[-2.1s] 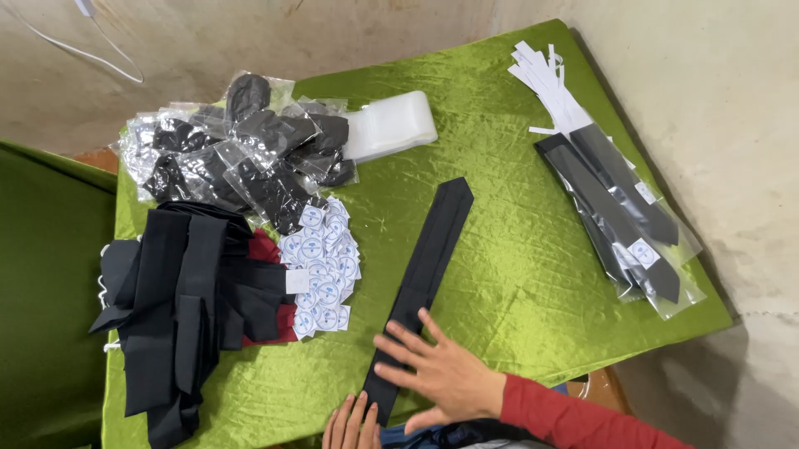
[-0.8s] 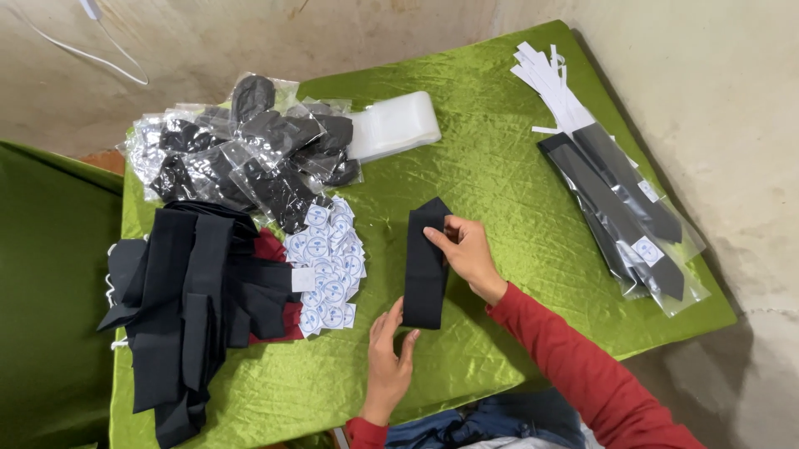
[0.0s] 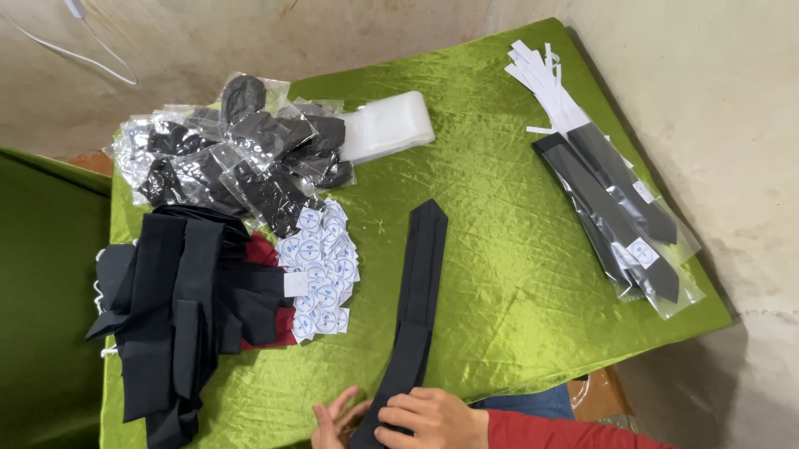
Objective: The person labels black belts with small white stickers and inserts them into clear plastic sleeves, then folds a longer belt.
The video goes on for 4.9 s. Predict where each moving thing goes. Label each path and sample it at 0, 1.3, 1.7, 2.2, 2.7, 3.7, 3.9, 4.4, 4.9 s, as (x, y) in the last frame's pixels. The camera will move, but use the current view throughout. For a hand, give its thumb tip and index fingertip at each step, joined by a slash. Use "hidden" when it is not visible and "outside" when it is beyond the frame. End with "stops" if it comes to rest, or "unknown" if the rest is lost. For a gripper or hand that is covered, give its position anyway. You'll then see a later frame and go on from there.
black necktie: (415, 324) (411, 280) (410, 280) (409, 286) stops
left hand: (310, 402)/(358, 389) (353, 364)/(340, 345) (373, 384)/(387, 359) (364, 404)/(365, 386) (368, 404)/(364, 384) (359, 412)/(368, 384) (363, 420)/(359, 401) (423, 341)/(407, 301) (418, 340)/(375, 300)
right hand: (383, 437)/(380, 435) (454, 174)/(459, 164) (419, 290)/(404, 260) (420, 282)/(406, 251) (395, 337)/(392, 301) (395, 347)/(381, 304) (399, 335)/(387, 290) (410, 317)/(395, 277) (407, 319)/(392, 281)

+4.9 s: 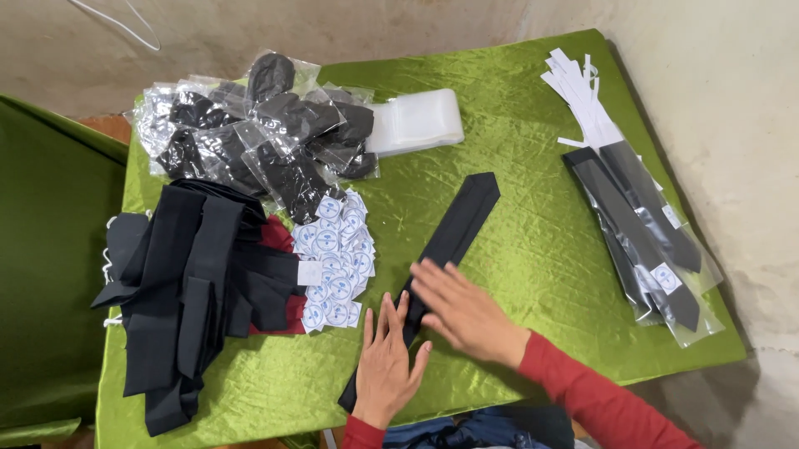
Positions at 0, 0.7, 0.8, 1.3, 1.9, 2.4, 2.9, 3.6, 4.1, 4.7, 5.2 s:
black necktie: (421, 291) (421, 291) (419, 295) (421, 294) (414, 301) (415, 299) (438, 248) (446, 237) stops
left hand: (430, 343)/(391, 298) (349, 400)/(309, 389) (356, 392)/(309, 380) (376, 414)/(352, 386) (339, 421)/(359, 406) (341, 422)/(358, 405) (417, 311)/(394, 264) (431, 296)/(428, 278) (437, 313)/(442, 289) (437, 324)/(439, 303) (436, 301)/(429, 278)
right hand: (421, 321)/(408, 280) (392, 374)/(388, 329) (388, 382)/(385, 327) (410, 348)/(392, 323) (452, 270)/(432, 258) (393, 379)/(392, 335) (421, 291)/(434, 312) (446, 242)/(463, 217) (445, 245)/(445, 213) (453, 214)/(457, 188) (455, 203)/(465, 194)

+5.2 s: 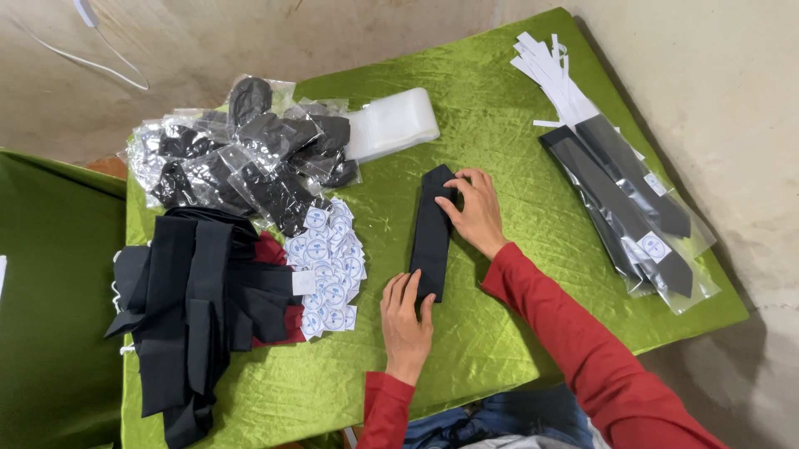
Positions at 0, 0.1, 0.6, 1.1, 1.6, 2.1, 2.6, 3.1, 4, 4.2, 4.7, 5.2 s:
black necktie: (433, 233) (433, 234) (429, 237) (430, 243) (432, 244) (431, 246) (431, 246) (431, 246) (432, 254) stops
left hand: (429, 294)/(419, 273) (424, 295)/(418, 275) (422, 296)/(396, 271) (421, 301)/(413, 306) (429, 322)/(446, 292) (444, 320)/(445, 292) (443, 324)/(440, 295) (427, 321)/(445, 298) (436, 329)/(409, 305) (452, 333)/(444, 298) (465, 341)/(444, 304) (463, 355)/(444, 318)
right hand: (438, 197)/(447, 187) (440, 195)/(447, 192) (437, 200)/(439, 192) (436, 216)/(439, 204) (436, 220)/(444, 204) (422, 274)/(418, 234) (421, 253)/(418, 222) (424, 250)/(420, 223) (438, 266)/(432, 247) (434, 273)/(426, 255) (424, 281)/(410, 253) (420, 257)/(409, 228)

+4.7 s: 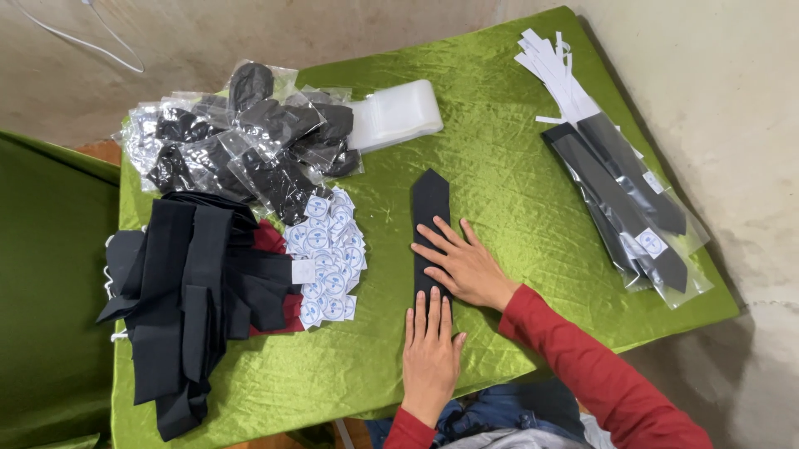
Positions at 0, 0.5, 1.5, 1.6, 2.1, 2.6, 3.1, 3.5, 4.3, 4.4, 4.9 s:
black necktie: (432, 246) (432, 246) (432, 246) (432, 246) (442, 249) (448, 261) stops
left hand: (465, 332)/(446, 295) (463, 346)/(446, 309) (445, 319)/(435, 316) (429, 293)/(424, 283) (431, 252)/(396, 234) (431, 234)/(430, 245) (484, 292)/(456, 254) (482, 293)/(467, 257) (456, 284)/(442, 252) (390, 247)/(382, 229) (318, 212)/(303, 200)
right hand: (426, 271)/(412, 244) (422, 248)/(411, 218) (422, 247)/(413, 217) (423, 247)/(413, 218) (429, 254)/(433, 196) (433, 274)/(437, 194) (450, 254)/(426, 240) (456, 200)/(452, 167) (456, 241)/(442, 209) (456, 236)/(443, 210) (467, 214)/(457, 200)

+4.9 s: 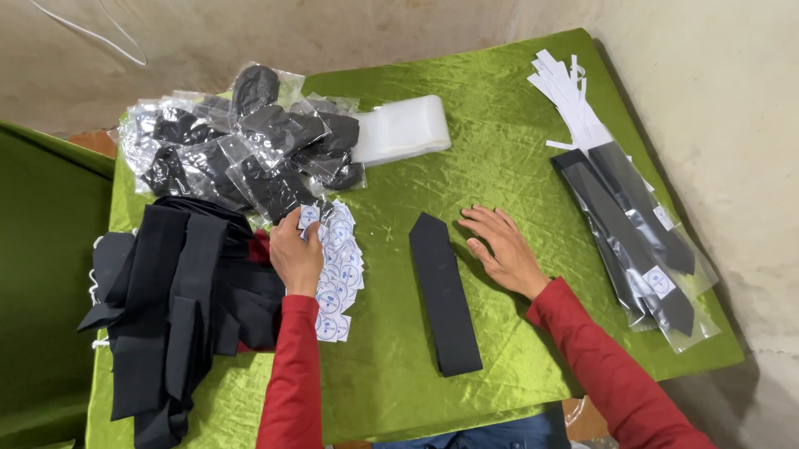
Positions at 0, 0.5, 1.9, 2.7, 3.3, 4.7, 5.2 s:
white label with blue logo: (308, 217) (439, 254) (441, 250) (435, 251) (431, 256) (438, 252) (438, 252)
left hand: (315, 226)/(300, 212) (424, 252)/(429, 250) (416, 280)/(436, 261) (432, 267)/(432, 251) (429, 254)/(432, 251) (409, 307)/(437, 267) (406, 308)/(439, 263)
right hand: (468, 240)/(458, 223) (470, 232)/(462, 222) (452, 216)/(445, 213) (465, 180)/(459, 179) (472, 177)/(466, 176) (449, 234)/(451, 236) (441, 149)/(443, 131)

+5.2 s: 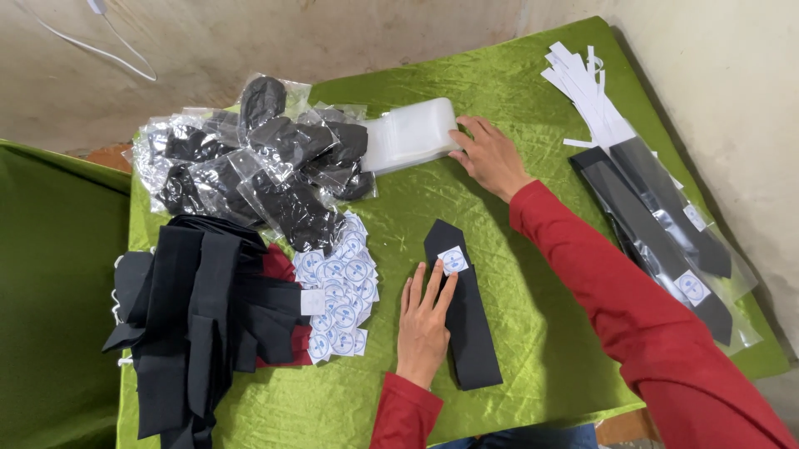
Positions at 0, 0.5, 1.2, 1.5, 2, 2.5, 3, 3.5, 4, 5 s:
clear plastic sleeve: hidden hidden (430, 143) (448, 125) (482, 102) (441, 164) (410, 169) (428, 157) (422, 163) (413, 155)
left hand: (422, 319)/(454, 273) (424, 318)/(454, 272) (423, 319)/(455, 274) (425, 319)/(457, 277) (423, 315)/(452, 270) (413, 227)/(417, 213) (412, 216)/(407, 194) (421, 224)/(402, 195) (422, 230)/(407, 208) (414, 218)/(403, 197)
right hand: (453, 153)/(454, 134) (460, 139)/(458, 140) (456, 139)/(461, 143) (483, 115)/(477, 124) (529, 64)/(514, 79) (470, 102)/(467, 120) (448, 221)/(447, 182) (462, 213)/(464, 206) (460, 221)/(475, 242) (455, 220)/(461, 206)

